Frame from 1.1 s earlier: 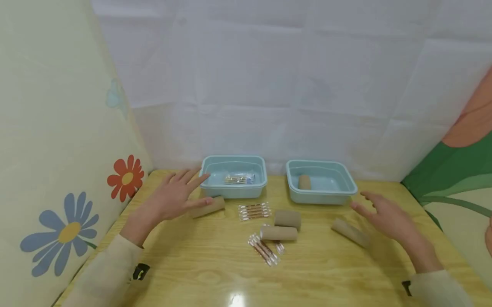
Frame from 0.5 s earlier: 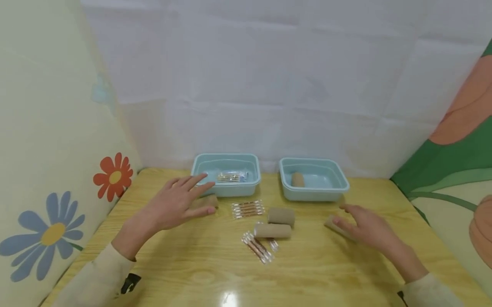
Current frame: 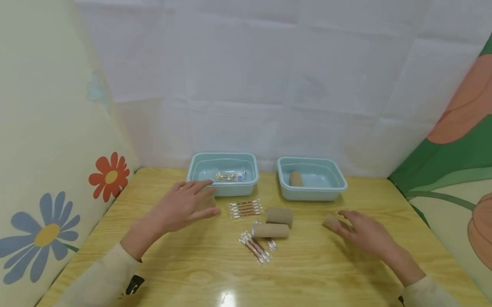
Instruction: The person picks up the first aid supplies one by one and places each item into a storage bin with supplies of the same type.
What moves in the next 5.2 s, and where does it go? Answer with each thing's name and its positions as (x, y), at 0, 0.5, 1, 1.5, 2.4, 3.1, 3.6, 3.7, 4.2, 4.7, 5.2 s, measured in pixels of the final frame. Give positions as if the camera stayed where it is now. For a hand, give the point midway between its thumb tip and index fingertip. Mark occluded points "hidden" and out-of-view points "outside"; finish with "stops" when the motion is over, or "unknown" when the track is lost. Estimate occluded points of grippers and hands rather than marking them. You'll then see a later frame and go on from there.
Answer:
left hand: (203, 199) (230, 204) (241, 210) (245, 216) (228, 215) (200, 203) (185, 200) (185, 201) stops
right hand: (318, 218) (322, 215) (327, 209) (329, 196) (327, 182) stops

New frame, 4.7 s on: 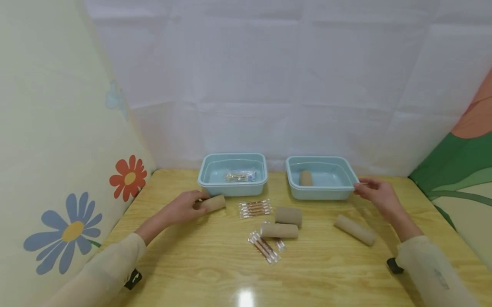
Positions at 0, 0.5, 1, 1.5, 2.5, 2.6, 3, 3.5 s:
slim brown bandage roll: (211, 206) (211, 205) (212, 204) (225, 201) (260, 191) (264, 191) (280, 187) (289, 178)
left hand: (195, 203) (195, 203) (196, 203) (209, 200) (242, 191) (246, 190) (261, 186) (272, 176)

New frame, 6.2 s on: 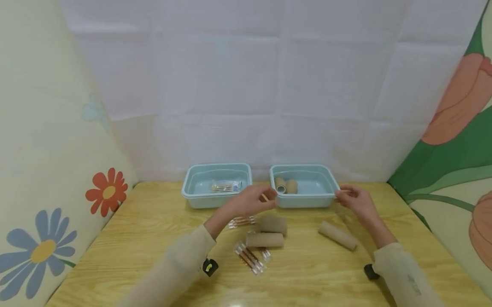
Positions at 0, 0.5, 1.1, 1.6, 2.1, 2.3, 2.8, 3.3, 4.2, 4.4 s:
thick brown bandage roll: (274, 225) (274, 225) (274, 225) (274, 224) (274, 224) (274, 224) (275, 218) (280, 210) (299, 185) (302, 181)
slim brown bandage roll: (265, 240) (265, 240) (265, 240) (265, 240) (265, 240) (265, 240) (264, 235) (262, 224) (262, 208) (262, 208)
left hand: (262, 198) (260, 211) (258, 216) (258, 220) (258, 221) (258, 221) (259, 215) (264, 207) (281, 182) (284, 179)

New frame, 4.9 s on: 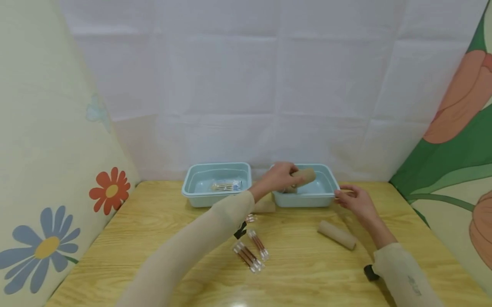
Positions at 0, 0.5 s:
thick brown bandage roll: (301, 177) (310, 187)
left hand: (286, 176) (294, 183)

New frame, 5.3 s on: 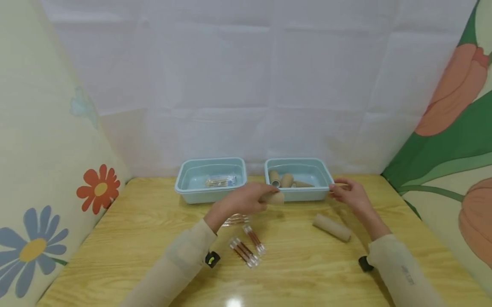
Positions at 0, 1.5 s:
slim brown bandage roll: (271, 198) (299, 174)
left hand: (257, 196) (286, 172)

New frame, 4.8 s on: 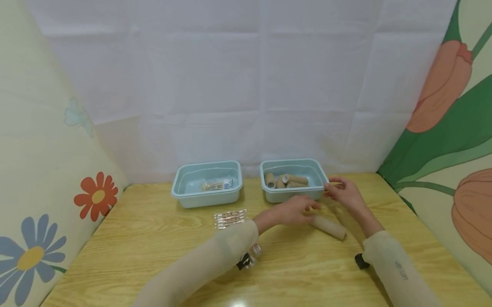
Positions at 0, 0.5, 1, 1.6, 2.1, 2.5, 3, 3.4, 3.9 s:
long brown bandage roll: (327, 226) (327, 226) (328, 226) (328, 226) (328, 225) (324, 218) (317, 204) (310, 190) (301, 174)
left hand: (300, 211) (300, 216) (301, 218) (301, 219) (300, 216) (298, 209) (291, 198) (284, 185) (277, 170)

